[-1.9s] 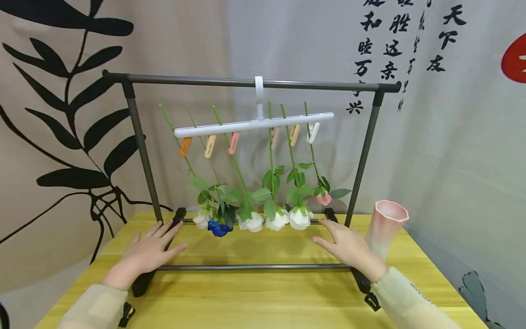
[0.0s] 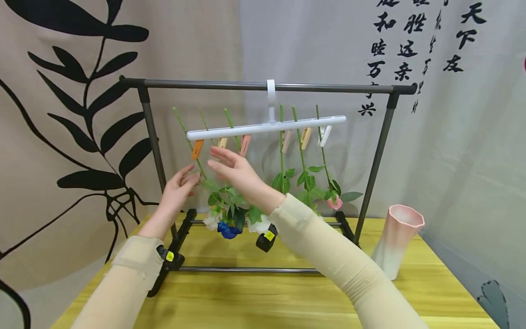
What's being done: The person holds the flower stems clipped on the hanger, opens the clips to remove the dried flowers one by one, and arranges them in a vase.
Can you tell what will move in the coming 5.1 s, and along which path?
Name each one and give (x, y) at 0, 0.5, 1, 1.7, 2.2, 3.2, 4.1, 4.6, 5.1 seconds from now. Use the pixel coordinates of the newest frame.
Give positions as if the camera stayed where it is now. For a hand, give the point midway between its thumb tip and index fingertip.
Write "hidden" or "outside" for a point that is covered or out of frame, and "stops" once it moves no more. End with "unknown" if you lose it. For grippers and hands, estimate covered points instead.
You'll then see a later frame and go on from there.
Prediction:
pale pink rose: (210, 192) (210, 192) (214, 195) (210, 198) (203, 197) (188, 217) (219, 240) (237, 246) (242, 254)
orange clip: (197, 150) (197, 150) (200, 148) (194, 153) (190, 154) (206, 142) stops
left hand: (192, 168) (195, 164) (199, 170) (199, 171) (193, 181) (178, 194) (213, 214) (231, 223) (239, 229)
right hand: (205, 155) (198, 145) (199, 142) (190, 143) (189, 141) (197, 170) (227, 193) (227, 199) (236, 206)

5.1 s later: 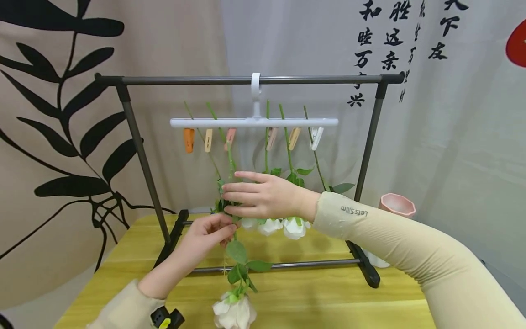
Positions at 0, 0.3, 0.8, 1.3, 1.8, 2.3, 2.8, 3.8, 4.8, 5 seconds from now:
pale pink rose: (236, 254) (239, 253) (250, 239) (246, 225) (268, 199) (295, 167) (356, 140) (382, 145) (383, 149) (379, 151)
left hand: (232, 228) (236, 228) (218, 197) (201, 160) (207, 150) (207, 147) (207, 149) (204, 147) stops
right hand: (227, 205) (230, 204) (248, 187) (282, 161) (319, 153) (345, 155) (368, 163) (386, 181) (387, 193) (385, 195)

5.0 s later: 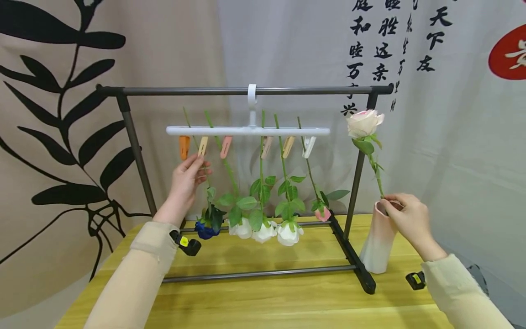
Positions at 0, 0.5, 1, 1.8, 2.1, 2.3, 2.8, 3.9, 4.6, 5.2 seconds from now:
pale pink rose: (371, 157) (370, 163) (369, 165) (386, 194) (391, 199) (391, 199) (393, 200) (390, 183) stops
left hand: (200, 154) (202, 156) (201, 156) (202, 158) (202, 157) (202, 158) (201, 159) (205, 160) (204, 159) (206, 163)
right hand: (377, 200) (375, 205) (374, 205) (386, 198) (404, 186) (411, 170) (394, 202) (380, 194) (402, 162) (333, 142)

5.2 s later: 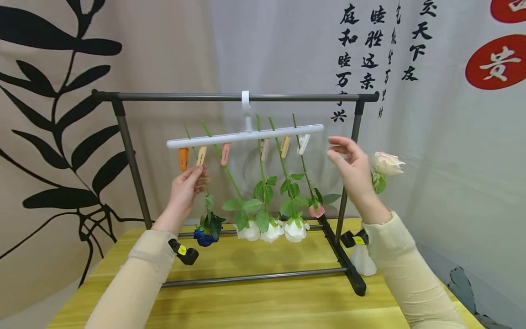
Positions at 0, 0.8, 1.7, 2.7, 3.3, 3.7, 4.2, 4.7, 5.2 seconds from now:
blue rose: (210, 207) (203, 205) (203, 206) (192, 224) (193, 231) (190, 239) (189, 249) (180, 256) (182, 247)
left hand: (200, 166) (198, 173) (199, 176) (194, 198) (196, 210) (194, 216) (194, 224) (184, 227) (183, 217)
right hand: (322, 146) (199, 160) (192, 145) (189, 143) (190, 144) (191, 145) (191, 145) (191, 144) (196, 162)

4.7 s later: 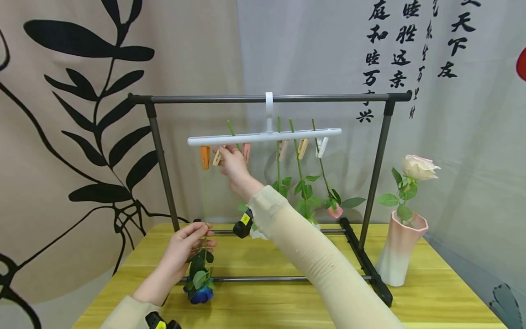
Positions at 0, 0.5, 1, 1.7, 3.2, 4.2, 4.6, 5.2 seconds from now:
blue rose: (202, 254) (204, 245) (221, 245) (232, 245) (259, 225) (311, 172) (335, 151) (438, 125)
left hand: (206, 226) (205, 216) (225, 213) (238, 220) (226, 178) (233, 161) stops
right hand: (214, 146) (218, 163) (227, 189) (237, 206) (276, 182) (363, 150) (385, 152) (426, 165)

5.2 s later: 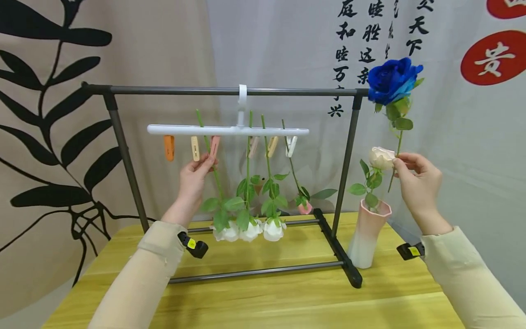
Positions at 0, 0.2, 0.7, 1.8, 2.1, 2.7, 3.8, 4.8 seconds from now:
blue rose: (400, 121) (414, 121) (416, 144) (413, 174) (409, 179) (408, 184) (400, 194) (400, 194)
right hand: (390, 157) (395, 166) (390, 186) (383, 202) (384, 204) (384, 205) (351, 200) (217, 144)

